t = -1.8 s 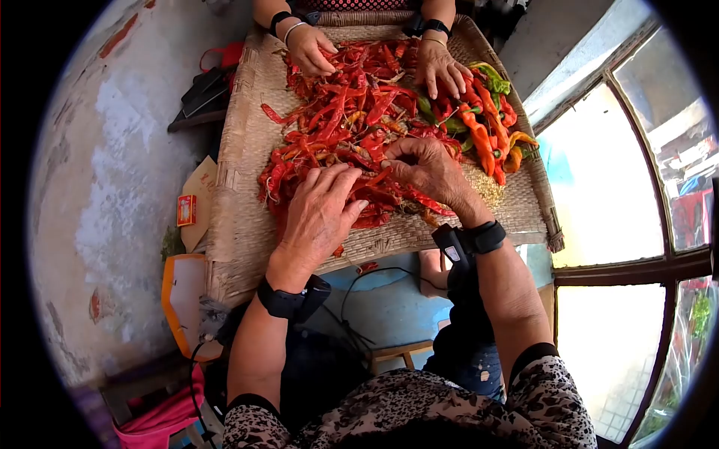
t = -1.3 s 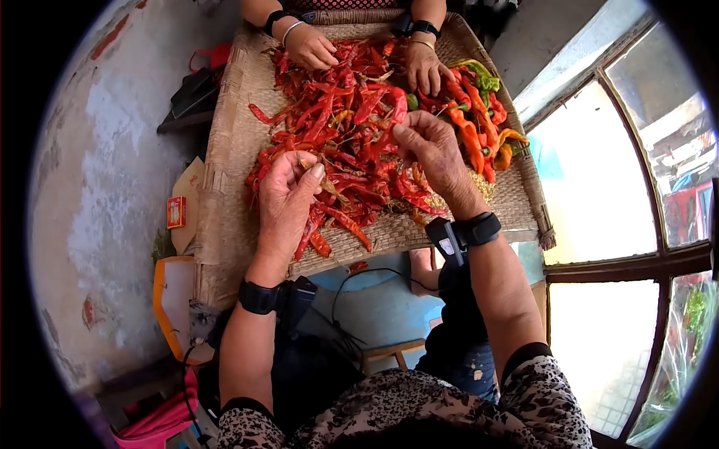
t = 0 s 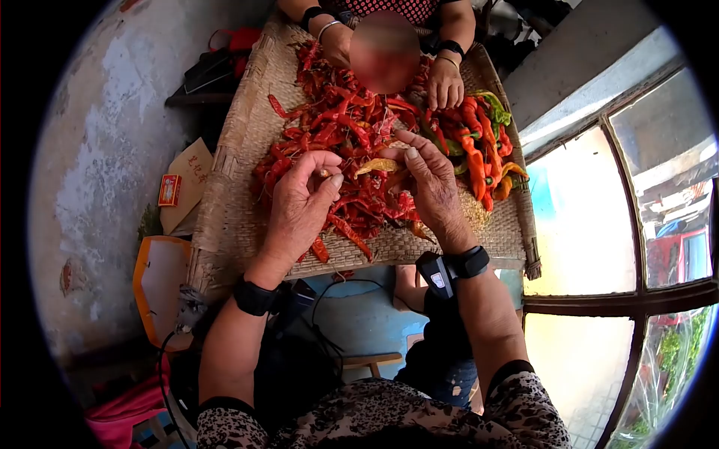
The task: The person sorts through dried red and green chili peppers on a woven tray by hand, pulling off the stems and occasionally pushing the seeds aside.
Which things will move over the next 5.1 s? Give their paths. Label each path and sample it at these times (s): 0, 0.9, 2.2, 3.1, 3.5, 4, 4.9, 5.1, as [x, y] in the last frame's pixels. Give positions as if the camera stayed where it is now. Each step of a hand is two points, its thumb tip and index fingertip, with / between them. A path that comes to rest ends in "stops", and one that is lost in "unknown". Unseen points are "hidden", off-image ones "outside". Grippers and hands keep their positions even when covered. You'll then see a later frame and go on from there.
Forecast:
yellowish dried chili: [376, 166] [400, 135] hidden hidden hidden [391, 158] stops
left hand: [340, 174]/[340, 159] [340, 178]/[348, 154] [322, 207]/[327, 195] [315, 203]/[320, 197] [323, 185]/[328, 174] [324, 189]/[332, 178] [326, 196]/[335, 183] [326, 198]/[334, 185]
right hand: [410, 146]/[397, 130] [387, 161]/[389, 164] [366, 131]/[371, 111] [353, 169]/[351, 128] [413, 160]/[399, 147] [426, 193]/[421, 184] [409, 199]/[408, 192] [403, 199]/[401, 192]

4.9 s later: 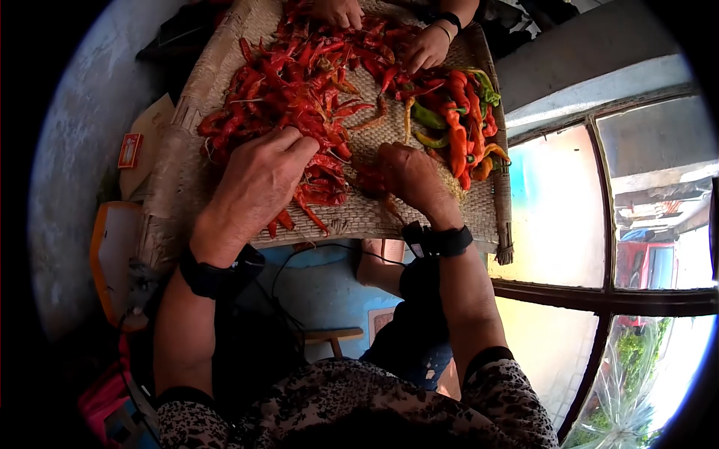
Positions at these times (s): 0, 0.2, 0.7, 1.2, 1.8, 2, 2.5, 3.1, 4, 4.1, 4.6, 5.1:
small dried red chili piece: [306, 244] [306, 244] [306, 244] [306, 244] [306, 244] [306, 244] [306, 244] [306, 244] [306, 244] [306, 244] [306, 244] [325, 256]
slender dried red chili: [387, 185] [387, 185] [387, 185] [395, 156] hidden hidden hidden hidden hidden hidden hidden hidden
left hand: [297, 156]/[309, 142] [296, 159]/[307, 145] [299, 159]/[309, 146] [301, 165]/[310, 153] [301, 166]/[308, 155] [300, 164]/[305, 154] [301, 166]/[308, 156] [315, 201]/[343, 191] [318, 154]/[329, 131] [334, 186]/[356, 170] [367, 290]/[373, 290] [308, 244]/[309, 236]
right hand: [385, 168]/[384, 160] [379, 168]/[377, 160] [426, 134]/[434, 113] [411, 170]/[409, 163] [386, 163]/[388, 158] [441, 120]/[442, 119] [393, 206]/[397, 200] [364, 161]/[357, 149] [370, 137]/[366, 120] [370, 136]/[367, 124] [431, 119]/[450, 95] [374, 176]/[371, 168]

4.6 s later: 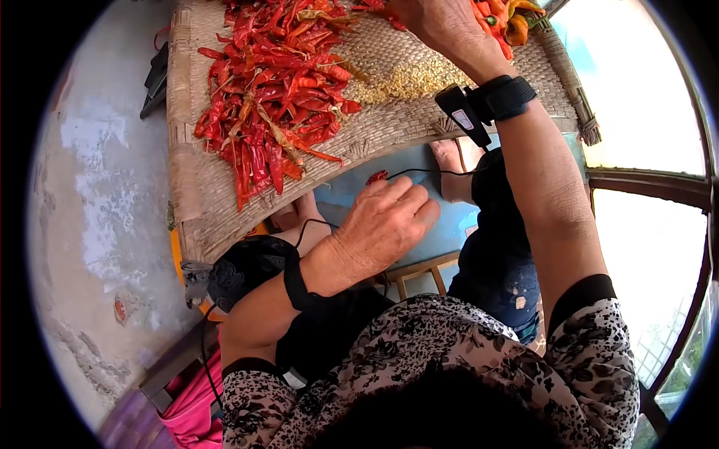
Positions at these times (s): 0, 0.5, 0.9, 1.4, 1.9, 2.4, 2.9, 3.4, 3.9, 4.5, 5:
small dried red chili piece: [376, 177] [390, 183] [406, 190] [439, 205] hidden hidden hidden hidden hidden hidden hidden
long red chili: hidden hidden hidden hidden hidden [201, 64] [201, 75] [201, 85] [202, 95] stops
left hand: [413, 211]/[416, 211] [379, 178]/[379, 169] [374, 184]/[375, 180] [429, 209]/[430, 202] [260, 78]/[252, 40] [244, 104]/[230, 75] [215, 102]/[208, 93] [215, 96]/[208, 89] [220, 101]/[214, 90] [245, 95]/[240, 82] [245, 94]/[231, 64]
right hand: outside [372, 82]/[368, 76] [389, 76]/[385, 70] [400, 50]/[385, 39] [341, 23]/outside [253, 63]/[231, 39] [335, 80]/[323, 65] outside [346, 60]/[353, 56] [345, 43]/[336, 30] [345, 70]/[345, 57]

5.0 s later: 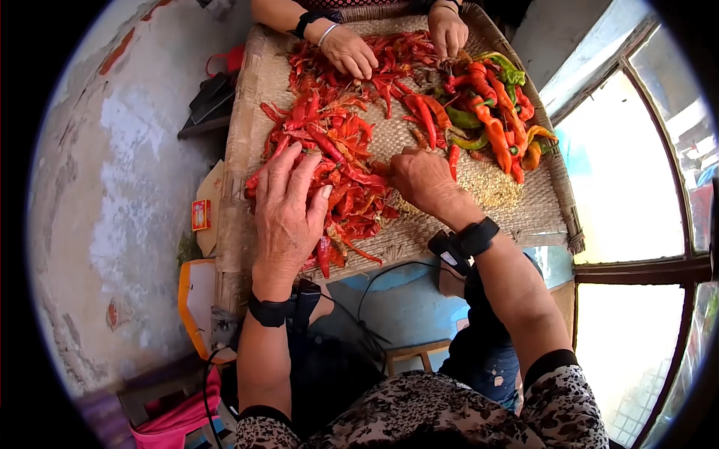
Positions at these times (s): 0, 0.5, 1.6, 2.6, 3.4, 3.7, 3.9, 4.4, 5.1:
orange dried chili: [380, 168] [390, 152] [371, 145] [411, 75] hidden hidden hidden hidden hidden
left hand: [320, 185]/[316, 154] [324, 200]/[330, 180] [294, 172]/[282, 170] [291, 172]/[288, 147] [299, 177]/[299, 160] [310, 180]/[306, 162] [328, 190]/[325, 167] [324, 203]/[321, 182] [290, 173]/[279, 161]
right hand: [393, 177]/[393, 164] [411, 162]/[413, 157] [387, 161]/[390, 160] [418, 99]/[425, 89] [381, 118]/[384, 109] [387, 167]/[387, 153] [384, 172]/[386, 161] [410, 122]/[408, 127] [356, 163]/[362, 161]

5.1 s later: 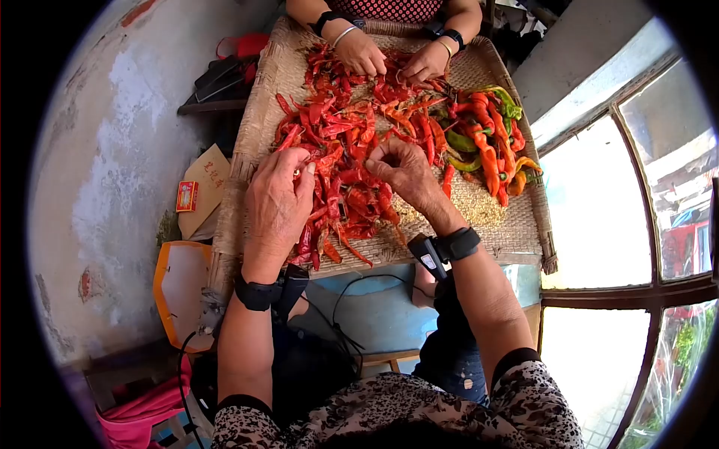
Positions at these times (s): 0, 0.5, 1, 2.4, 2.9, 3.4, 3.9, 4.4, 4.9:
orange-red dried chili: hidden hidden hidden hidden hidden hidden hidden [377, 154] [372, 176]
left hand: [309, 164]/[302, 150] [329, 201]/[333, 182] [320, 196]/[325, 170] [322, 207]/[332, 179] [325, 209]/[333, 183] [325, 211]/[336, 184] [324, 211]/[337, 185] [323, 205]/[330, 182] [349, 197]/[348, 156]
right hand: [367, 167]/[371, 166] [410, 140]/[420, 124] [367, 161]/[371, 165] [450, 124]/[440, 125] [367, 157]/[375, 138] [462, 122]/[464, 116] [413, 151]/[413, 131] [369, 159]/[372, 138] [349, 184]/[344, 174]

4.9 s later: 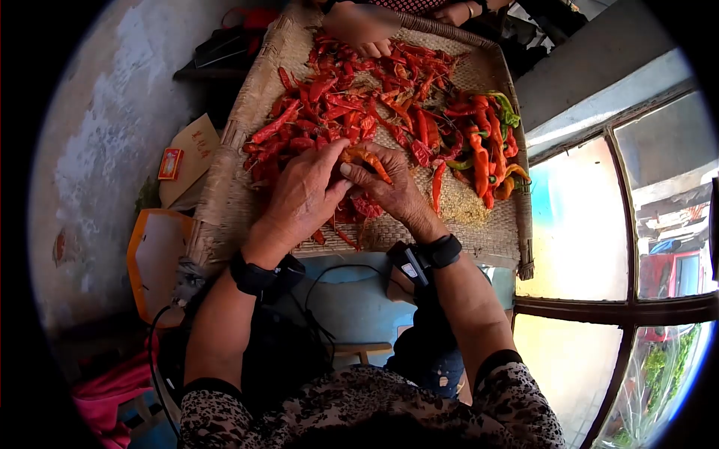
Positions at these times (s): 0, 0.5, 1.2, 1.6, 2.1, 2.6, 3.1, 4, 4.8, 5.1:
orange-red dried chili: [368, 159] [453, 123] hidden hidden hidden hidden hidden hidden hidden hidden
left hand: [342, 177]/[348, 135] [332, 176]/[331, 169] [336, 188]/[333, 177] [339, 188]/[335, 180] [333, 184]/[332, 177] [367, 224]/[374, 203] [331, 180]/[338, 167] [309, 130]/[311, 103] [315, 145]/[322, 123] [313, 149]/[324, 127]
right hand: [345, 164]/[340, 154] [442, 111]/[427, 114] [362, 141]/[378, 133] [361, 135]/[375, 129] [440, 114]/[447, 103] [388, 189]/[386, 181] [407, 160]/[410, 144] [444, 121]/[451, 112] [440, 123]/[443, 112] [385, 147]/[388, 134]

